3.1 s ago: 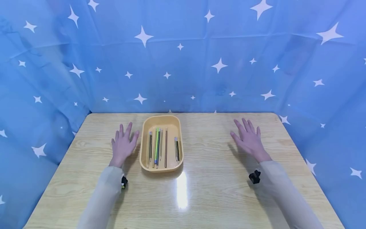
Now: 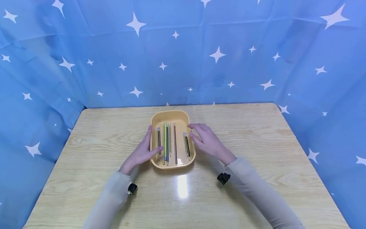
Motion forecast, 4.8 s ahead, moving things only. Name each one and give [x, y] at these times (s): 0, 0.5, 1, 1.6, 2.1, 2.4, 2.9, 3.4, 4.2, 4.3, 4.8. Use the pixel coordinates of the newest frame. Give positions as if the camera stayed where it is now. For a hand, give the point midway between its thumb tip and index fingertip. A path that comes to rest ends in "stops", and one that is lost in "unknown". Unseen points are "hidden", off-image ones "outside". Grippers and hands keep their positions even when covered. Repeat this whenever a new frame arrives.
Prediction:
light orange plastic tray: [173, 139] [174, 139] [180, 137] stops
long red and black pencil: [175, 143] [175, 143] [175, 143] [175, 143] [175, 143] [186, 142] [187, 140] [186, 138] [181, 132] [183, 132] [194, 125]
left hand: [161, 137] [162, 149] [167, 145] [164, 141] [164, 138] stops
right hand: [194, 130] [192, 131] [188, 129] [183, 124] [183, 125] [185, 125] [187, 129] [184, 127] [182, 118] [183, 117] [194, 110]

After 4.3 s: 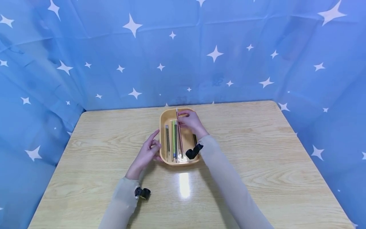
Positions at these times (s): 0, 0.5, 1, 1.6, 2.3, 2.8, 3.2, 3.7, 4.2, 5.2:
long red and black pencil: [180, 132] [192, 125] [206, 126] [225, 136] [232, 136] [235, 136] stops
right hand: [182, 117] [193, 110] [208, 111] [225, 120] [232, 121] [234, 121] [235, 121] [236, 120] [238, 118] [208, 119]

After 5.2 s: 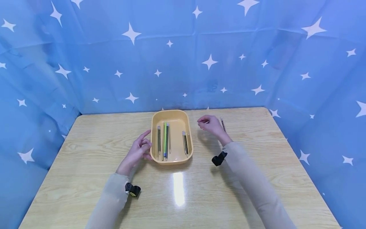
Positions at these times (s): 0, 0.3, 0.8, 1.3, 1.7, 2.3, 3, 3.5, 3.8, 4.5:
right hand: [203, 123] [195, 120] [182, 121] [176, 121] [173, 124] [174, 128] [174, 132] [176, 132] [176, 132] [171, 127]

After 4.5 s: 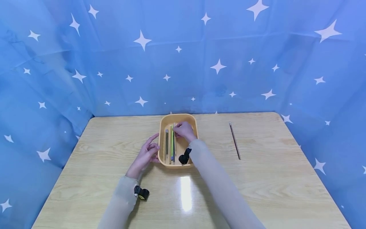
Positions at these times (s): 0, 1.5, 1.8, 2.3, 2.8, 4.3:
tan wooden pencil: [175, 140] [186, 133] [191, 130] [198, 129] [209, 130] [232, 136]
right hand: [179, 130] [190, 121] [194, 119] [203, 118] [215, 119] [237, 128]

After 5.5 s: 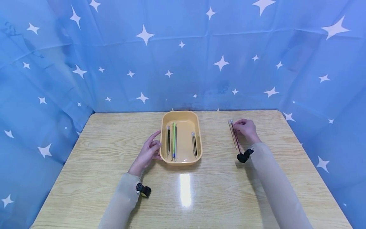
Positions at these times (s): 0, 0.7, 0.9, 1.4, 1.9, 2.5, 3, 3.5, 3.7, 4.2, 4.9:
short dark striped pencil: [193, 144] [193, 144] [193, 144] [193, 144] [193, 144] [193, 144] [193, 144] [193, 144] [193, 144] [193, 152] [187, 144]
right hand: [239, 125] [228, 122] [223, 123] [208, 123] [194, 126] [187, 133] [185, 136] [184, 135] [183, 135] [186, 135] [189, 140]

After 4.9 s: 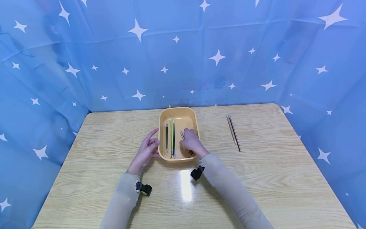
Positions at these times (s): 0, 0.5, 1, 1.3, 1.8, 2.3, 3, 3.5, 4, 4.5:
short black pencil: [186, 141] [183, 145] [182, 147] [181, 147] [181, 145] [181, 143] [178, 139] [181, 138] [197, 138] [205, 142]
short dark striped pencil: [184, 141] [180, 145] [179, 146] [176, 145] stops
right hand: [187, 137] [184, 139] [183, 141] [184, 141] [182, 142] [181, 137] [181, 131] [186, 129] [199, 129] [207, 133]

